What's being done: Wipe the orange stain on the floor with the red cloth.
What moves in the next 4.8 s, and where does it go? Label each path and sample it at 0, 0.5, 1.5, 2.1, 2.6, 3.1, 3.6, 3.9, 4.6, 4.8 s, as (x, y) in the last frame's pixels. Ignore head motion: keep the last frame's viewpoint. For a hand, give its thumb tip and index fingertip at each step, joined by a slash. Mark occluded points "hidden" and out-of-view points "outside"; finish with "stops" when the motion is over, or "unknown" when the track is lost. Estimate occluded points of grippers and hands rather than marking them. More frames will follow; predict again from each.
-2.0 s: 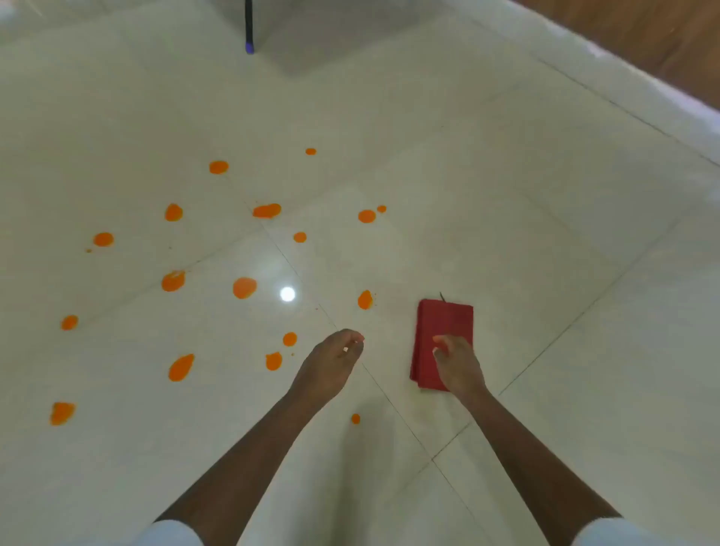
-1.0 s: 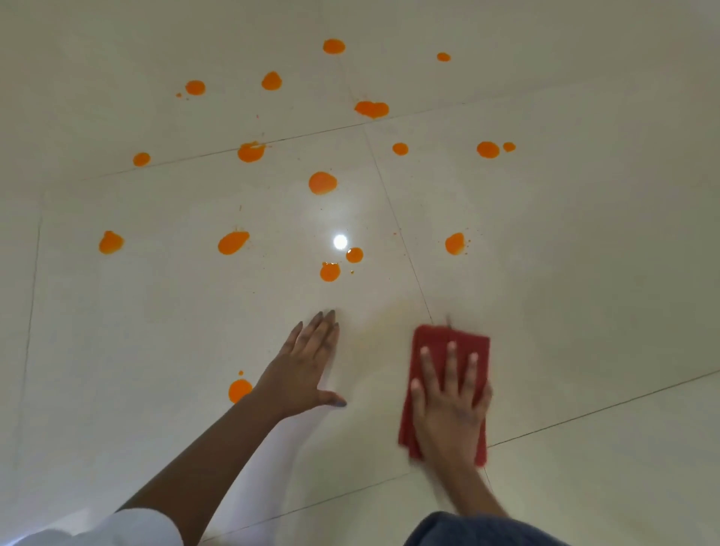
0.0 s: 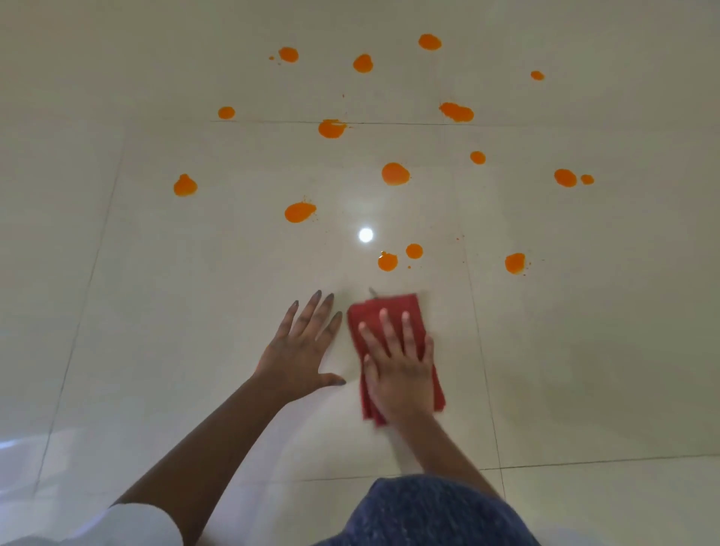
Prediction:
red cloth: (394, 357) (310, 325) (318, 314) (230, 328) (186, 264) (273, 288) (385, 351) (411, 282) (401, 293) (484, 309)
left hand: (349, 373)/(341, 304) (269, 403)/(227, 322) (226, 398)/(172, 323) (216, 381)/(154, 312) (191, 364)/(126, 302) (223, 376)/(171, 306) (304, 374)/(263, 296) (325, 367)/(289, 285) (368, 349)/(348, 265) (379, 358)/(358, 271)
right hand: (366, 359)/(363, 325) (284, 335)/(272, 305) (291, 314)/(293, 284) (201, 341)/(187, 315) (161, 271)/(146, 249) (250, 288)/(252, 256) (359, 345)/(368, 316) (389, 273)/(397, 243) (373, 290)/(373, 261) (465, 296)/(479, 272)

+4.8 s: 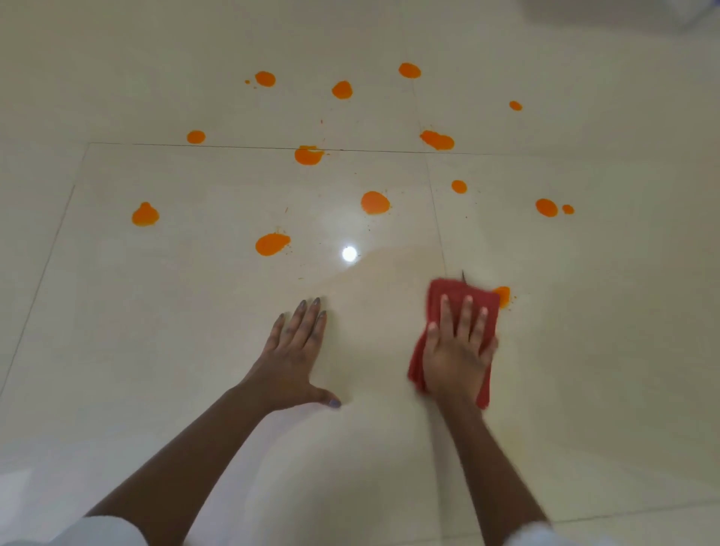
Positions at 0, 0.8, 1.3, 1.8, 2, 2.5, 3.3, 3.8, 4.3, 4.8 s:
red cloth: (457, 341) (471, 386) (465, 393) (466, 393) (511, 348) (524, 300) (476, 313) (435, 280) (341, 258) (262, 267)
left hand: (346, 401)/(323, 306) (380, 389)/(373, 303) (414, 367)/(412, 289) (422, 336)/(428, 260) (431, 323)/(427, 248) (443, 323)/(422, 241) (411, 326)/(376, 254) (363, 340)/(330, 278) (303, 348)/(261, 287) (252, 336)/(189, 280)
right hand: (436, 327)/(450, 301) (446, 361)/(474, 334) (464, 366)/(475, 337) (441, 365)/(454, 337) (486, 327)/(494, 307) (498, 281)/(502, 256) (450, 307)/(440, 283) (408, 274)/(402, 249) (311, 257)/(301, 231) (232, 269)/(217, 246)

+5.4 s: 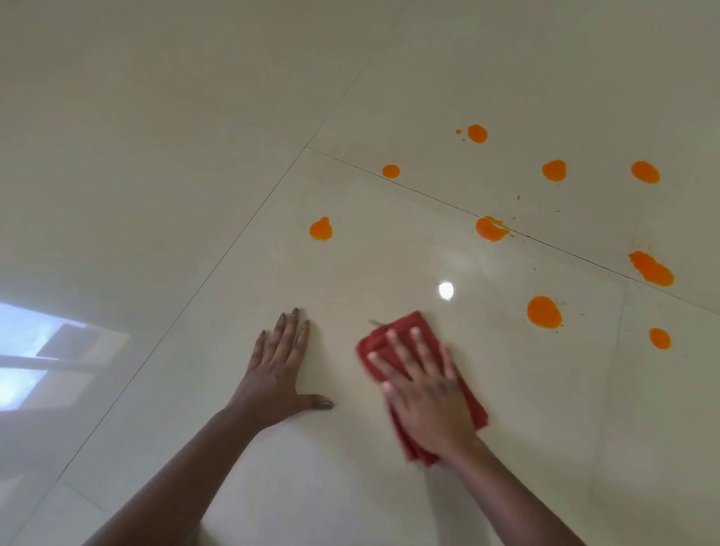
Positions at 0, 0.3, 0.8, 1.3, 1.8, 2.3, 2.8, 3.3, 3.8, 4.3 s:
red cloth: (420, 387) (368, 340) (384, 387) (389, 320) (358, 326) (319, 260) (318, 225) (304, 209) (302, 206) (269, 214)
left hand: (335, 401)/(298, 316) (338, 413)/(297, 324) (336, 429)/(300, 334) (325, 367)/(310, 285) (256, 344)/(289, 290) (252, 307)/(251, 245) (252, 285)/(236, 216) (212, 274)/(175, 213) (202, 274)/(161, 215) (202, 270)/(157, 211)
right hand: (388, 384)/(374, 351) (339, 336)/(329, 305) (354, 391)/(341, 356) (360, 328)/(340, 303) (328, 320)/(323, 295) (289, 257)/(284, 231) (290, 220)/(287, 196) (278, 204)/(275, 180) (275, 199)/(278, 176) (239, 205)/(240, 182)

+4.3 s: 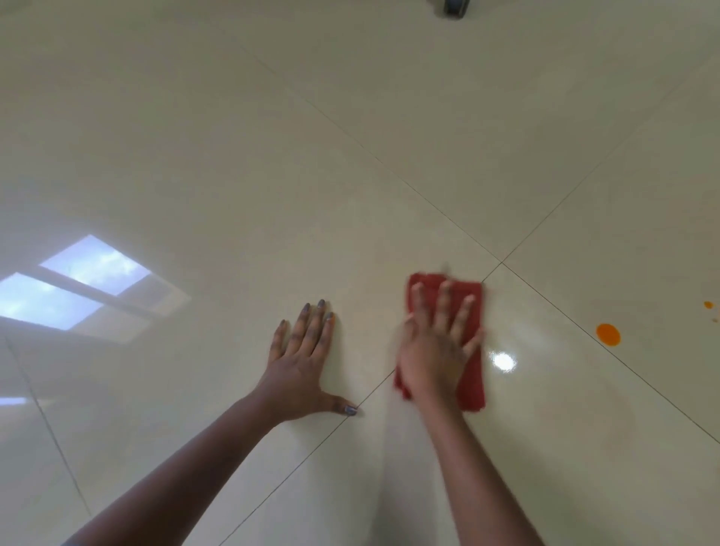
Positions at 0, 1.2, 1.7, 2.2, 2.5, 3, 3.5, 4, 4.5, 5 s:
red cloth: (442, 340) (587, 525) (611, 500) (612, 449) (593, 425) (617, 321) (609, 305) (603, 325) (552, 234) (531, 224)
left hand: (362, 408)/(327, 306) (490, 470)/(492, 359) (500, 477)/(508, 384) (562, 461)/(553, 398) (552, 408)/(551, 349) (524, 375)/(505, 289) (528, 373)/(496, 281) (520, 331)/(508, 248) (515, 295)/(486, 222) (519, 272)/(480, 204)
right hand: (411, 317)/(417, 285) (547, 499)/(540, 452) (571, 468)/(603, 443) (694, 469)/(666, 458) (611, 402)/(631, 380) (595, 294)/(617, 275) (581, 283)/(590, 256) (571, 299)/(579, 271) (527, 217)/(526, 195) (505, 210)/(498, 188)

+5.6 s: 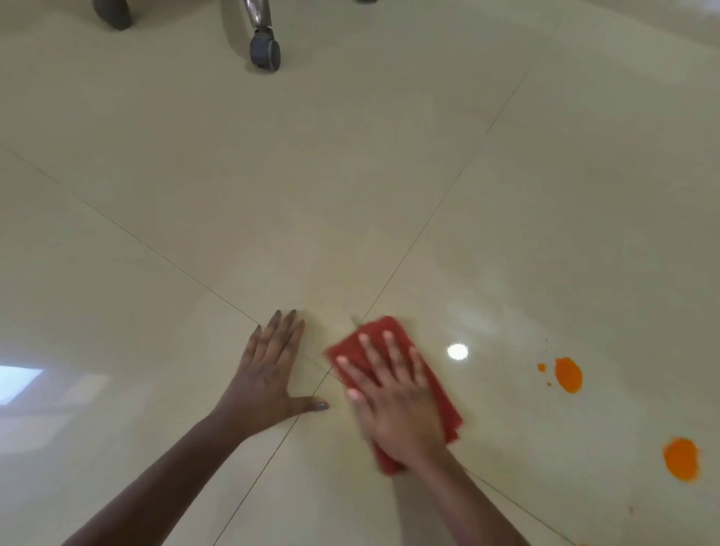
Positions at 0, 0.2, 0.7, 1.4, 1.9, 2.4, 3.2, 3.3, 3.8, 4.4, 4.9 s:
red cloth: (393, 393) (436, 339) (459, 412) (539, 539) outside outside outside outside outside outside outside
left hand: (332, 402)/(300, 316) (350, 440)/(332, 348) (405, 449)/(389, 344) (411, 445)/(389, 352) (473, 495)/(459, 388) outside/(536, 447) outside/(592, 524) outside/(612, 545) outside outside outside
right hand: (354, 390)/(346, 353) (398, 324)/(402, 291) (423, 395)/(424, 358) (501, 503)/(504, 462) (536, 513)/(544, 471) (602, 525)/(622, 490) outside outside outside outside outside

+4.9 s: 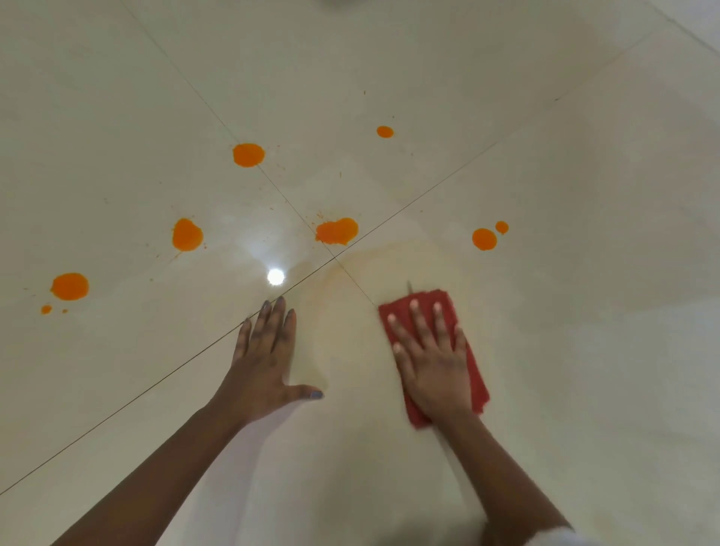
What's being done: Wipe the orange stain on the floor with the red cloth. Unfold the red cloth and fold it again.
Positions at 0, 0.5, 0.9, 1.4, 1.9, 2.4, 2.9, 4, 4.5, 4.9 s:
red cloth: (432, 357) (341, 317) (301, 306) (249, 318) (209, 372) (171, 410) (112, 383) (144, 355) (128, 224) (135, 302)
left hand: (327, 390)/(292, 306) (242, 406)/(202, 336) (198, 419)/(159, 356) (167, 436)/(127, 367) (181, 354)/(194, 364) (124, 381)/(154, 373) (59, 350)/(116, 330) (18, 387)/(44, 363) (73, 296)/(121, 270) (24, 182)/(30, 194)
right hand: (399, 344)/(396, 310) (305, 308)/(297, 277) (266, 302)/(249, 274) (214, 322)/(187, 298) (217, 354)/(216, 343) (154, 396)/(172, 391) (128, 351)/(156, 362) (195, 206)/(167, 221) outside (268, 221)/(211, 288)

